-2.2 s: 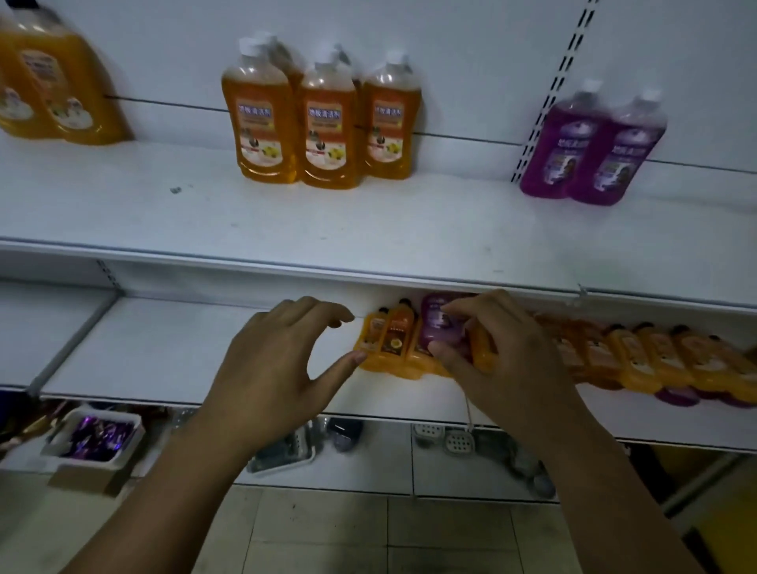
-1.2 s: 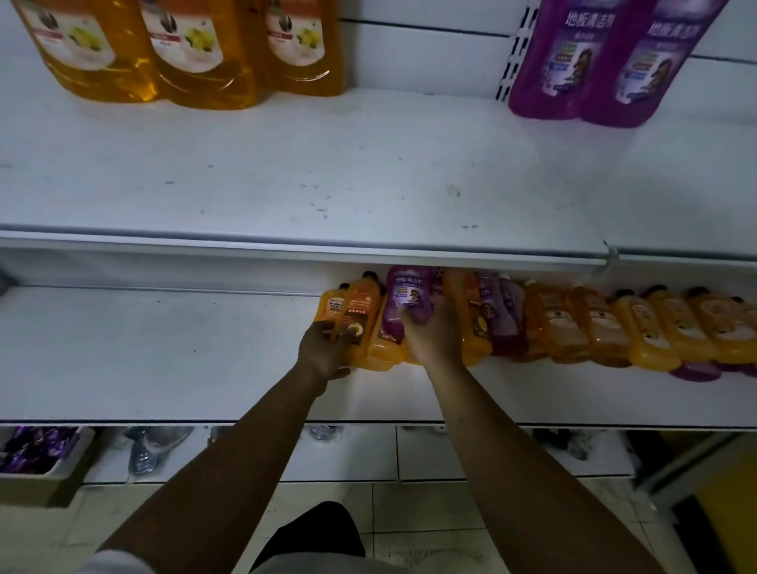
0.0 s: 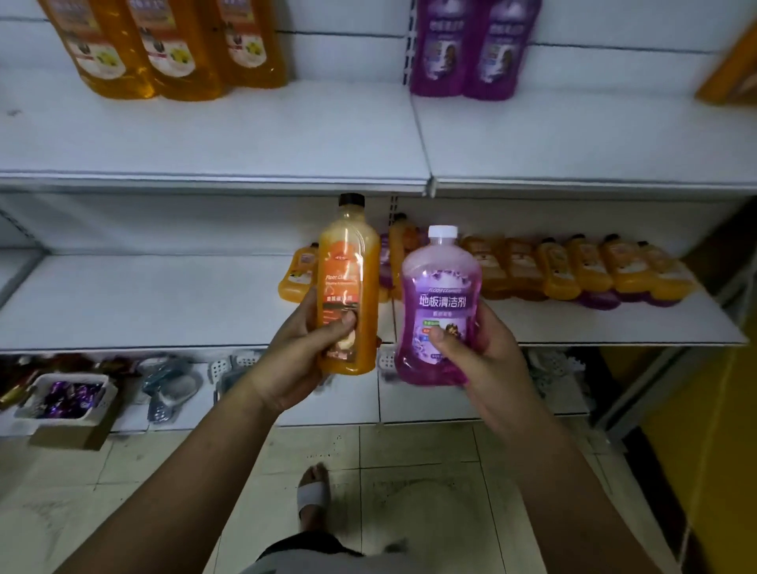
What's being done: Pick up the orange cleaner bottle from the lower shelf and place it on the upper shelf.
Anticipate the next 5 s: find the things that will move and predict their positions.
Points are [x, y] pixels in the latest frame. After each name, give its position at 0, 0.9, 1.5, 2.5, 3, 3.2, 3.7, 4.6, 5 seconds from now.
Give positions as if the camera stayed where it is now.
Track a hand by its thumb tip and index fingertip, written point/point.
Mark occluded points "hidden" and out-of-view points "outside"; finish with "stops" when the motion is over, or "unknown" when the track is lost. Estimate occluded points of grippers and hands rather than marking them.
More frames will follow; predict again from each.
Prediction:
tall orange floor cleaner bottle: [348, 290] [426, 15] [432, 21] [428, 47] [514, 74] [583, 100] outside outside [698, 73]
purple cleaner bottle: [439, 310] [615, 29] [576, 35] [558, 41] [543, 49] stops
left hand: [359, 319]/[349, 285] [463, 28]/outside [492, 12]/outside [493, 35]/outside [596, 64]/[558, 22] [652, 71]/[646, 48] outside outside outside
right hand: [431, 335]/[439, 297] [589, 55]/[633, 10] [564, 52]/[591, 19] [553, 61]/[591, 32] [658, 122]/[698, 83] [745, 172]/outside outside outside outside

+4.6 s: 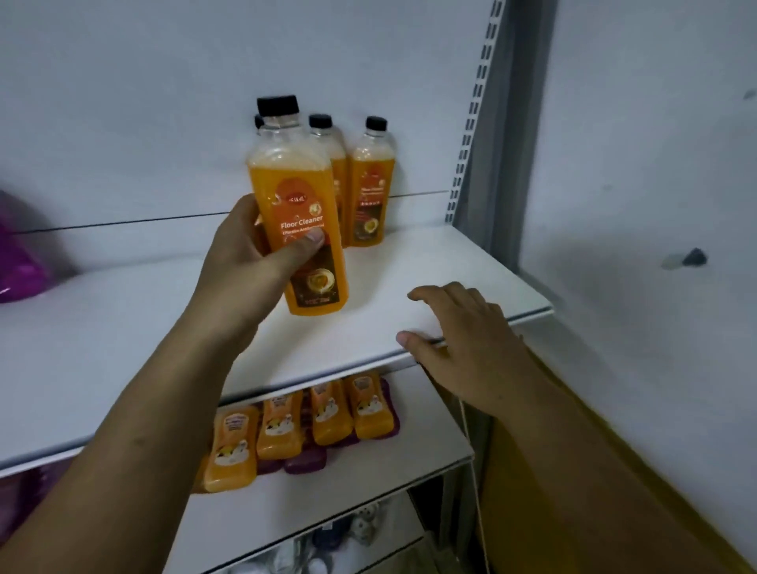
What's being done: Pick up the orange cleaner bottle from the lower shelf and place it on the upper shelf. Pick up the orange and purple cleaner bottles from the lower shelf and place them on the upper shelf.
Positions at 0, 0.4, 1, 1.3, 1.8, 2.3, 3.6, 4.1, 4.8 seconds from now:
tall orange floor cleaner bottle: [298, 213] [269, 221] [260, 217] [264, 214] [267, 210] [267, 210] [267, 210] [267, 210] hidden
wide orange bottle with black cap: [280, 426] [280, 426] [280, 426] [280, 426] [280, 426] [280, 426] [293, 415] [259, 436] outside
wide orange bottle with black cap: [370, 406] [370, 406] [370, 406] [370, 406] [370, 406] [370, 406] [369, 401] [366, 411] outside
left hand: [319, 225]/[296, 195] [306, 218]/[279, 198] [290, 213]/[266, 187] [290, 213]/[263, 182] [289, 212]/[229, 183] [327, 398]/[298, 359] [300, 416]/[258, 393] [266, 439]/[254, 423] outside
right hand: [401, 331]/[411, 291] [376, 290]/[372, 270] [379, 287]/[376, 271] [378, 287]/[376, 271] [384, 280]/[382, 260] [408, 367]/[397, 339] [363, 421]/[370, 411] [368, 436]/[364, 421] outside

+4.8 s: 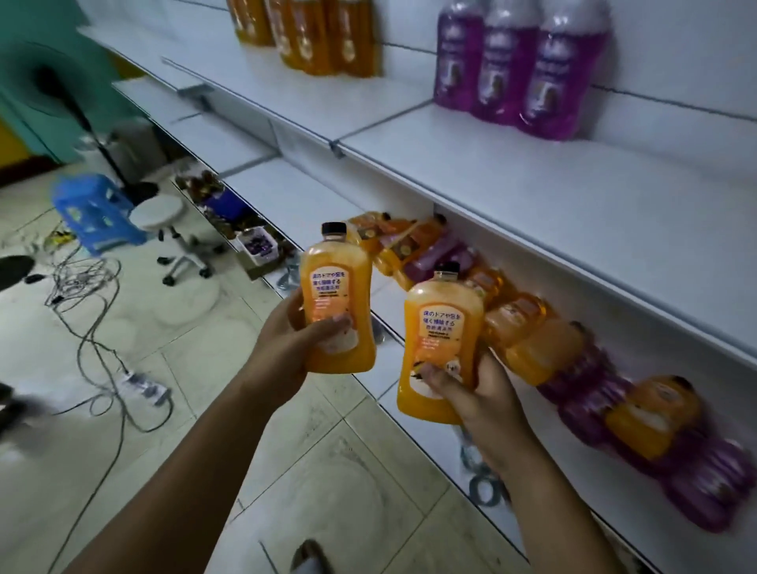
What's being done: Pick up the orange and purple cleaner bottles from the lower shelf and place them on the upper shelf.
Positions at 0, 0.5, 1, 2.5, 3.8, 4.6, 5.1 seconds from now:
wide orange bottle with black cap: [337, 302] [137, 172] [93, 109] outside [232, 15] stops
wide orange bottle with black cap: [439, 347] [265, 195] [186, 113] outside [275, 16] stops
left hand: [346, 317]/[337, 286] [139, 187]/[143, 161] [99, 118]/[94, 104] outside [222, 19]/[224, 2] [204, 13]/[213, 1] [159, 14]/[181, 3]
right hand: [425, 370]/[434, 340] [223, 215]/[259, 198] [158, 120]/[181, 113] outside [260, 24]/outside [240, 13]/outside [188, 36]/[207, 20]

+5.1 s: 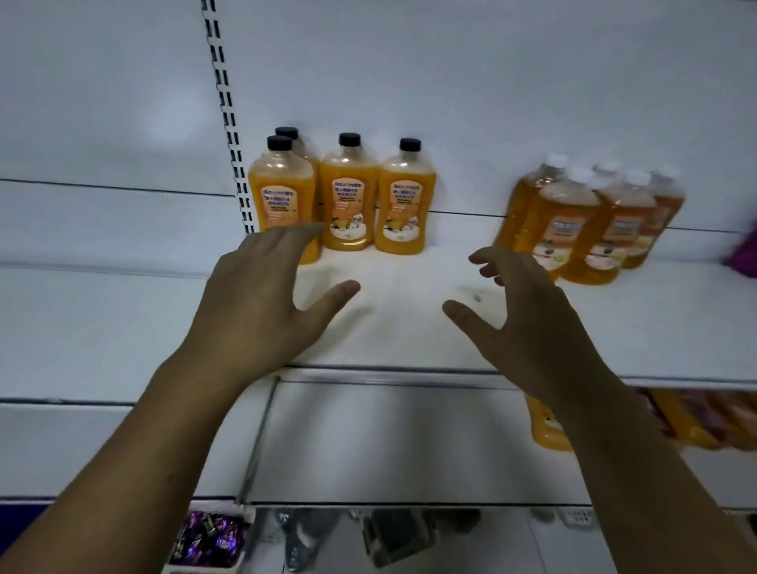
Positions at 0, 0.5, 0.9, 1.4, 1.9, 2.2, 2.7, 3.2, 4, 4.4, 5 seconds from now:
wide orange bottle with black cap: [548, 423] [548, 423] [548, 423] [548, 423] [553, 423] [550, 446] [567, 564] [544, 444] [353, 225] [354, 218] [358, 209]
tall orange floor cleaner bottle: hidden [616, 413] [616, 413] [616, 413] [619, 416] [634, 437] [661, 521] [701, 375] [455, 217] [446, 213] [449, 226]
left hand: [358, 281]/[322, 228] outside/[731, 447] [750, 502]/[697, 443] [588, 432]/[553, 424] [569, 429]/[544, 431] [579, 460]/[560, 459] outside/[560, 547] [615, 474]/[531, 407] [367, 239]/[342, 164] [361, 231]/[339, 157] [366, 222]/[323, 143]
right hand: [443, 305]/[470, 258] outside outside [656, 438]/[659, 448] [627, 427]/[626, 428] [652, 456]/[630, 452] outside/[661, 536] outside/[702, 395] [455, 244]/[452, 222] [447, 237]/[444, 216] [448, 250]/[446, 229]

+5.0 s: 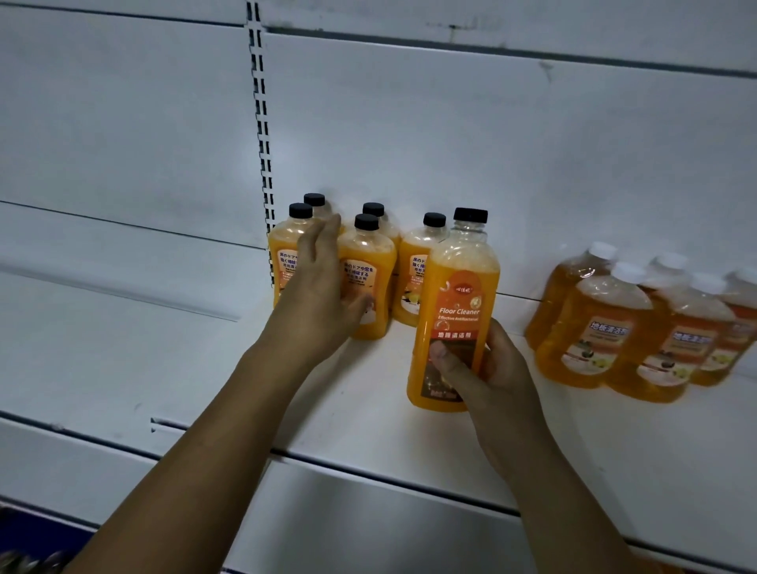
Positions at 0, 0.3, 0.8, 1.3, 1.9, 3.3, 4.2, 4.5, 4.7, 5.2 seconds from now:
tall orange floor cleaner bottle: [454, 314] [505, 337] outside hidden hidden outside outside outside outside outside
left hand: [371, 295]/[337, 214] [417, 377]/[384, 299] outside/[711, 493] unknown
right hand: [438, 348]/[449, 318] [484, 384]/[500, 342] outside unknown

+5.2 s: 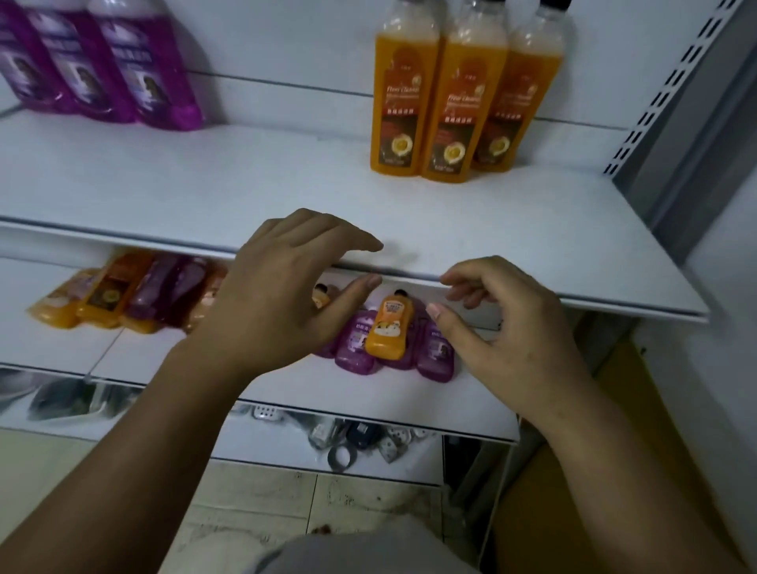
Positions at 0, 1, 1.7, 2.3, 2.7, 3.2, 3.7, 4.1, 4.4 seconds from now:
wide orange bottle with black cap: [322, 298] [305, 321] [298, 336] [153, 380] outside outside outside outside outside
wide orange bottle with black cap: [389, 325] [385, 327] [375, 342] [272, 371] [85, 386] outside outside outside outside
left hand: [370, 276]/[371, 247] [302, 327]/[283, 333] [305, 353]/[306, 342] [191, 417]/[161, 374] outside outside outside outside outside
right hand: [438, 308]/[444, 283] [376, 341]/[396, 334] [370, 357]/[363, 354] [265, 416]/[268, 378] [59, 438]/[77, 393] outside outside outside outside

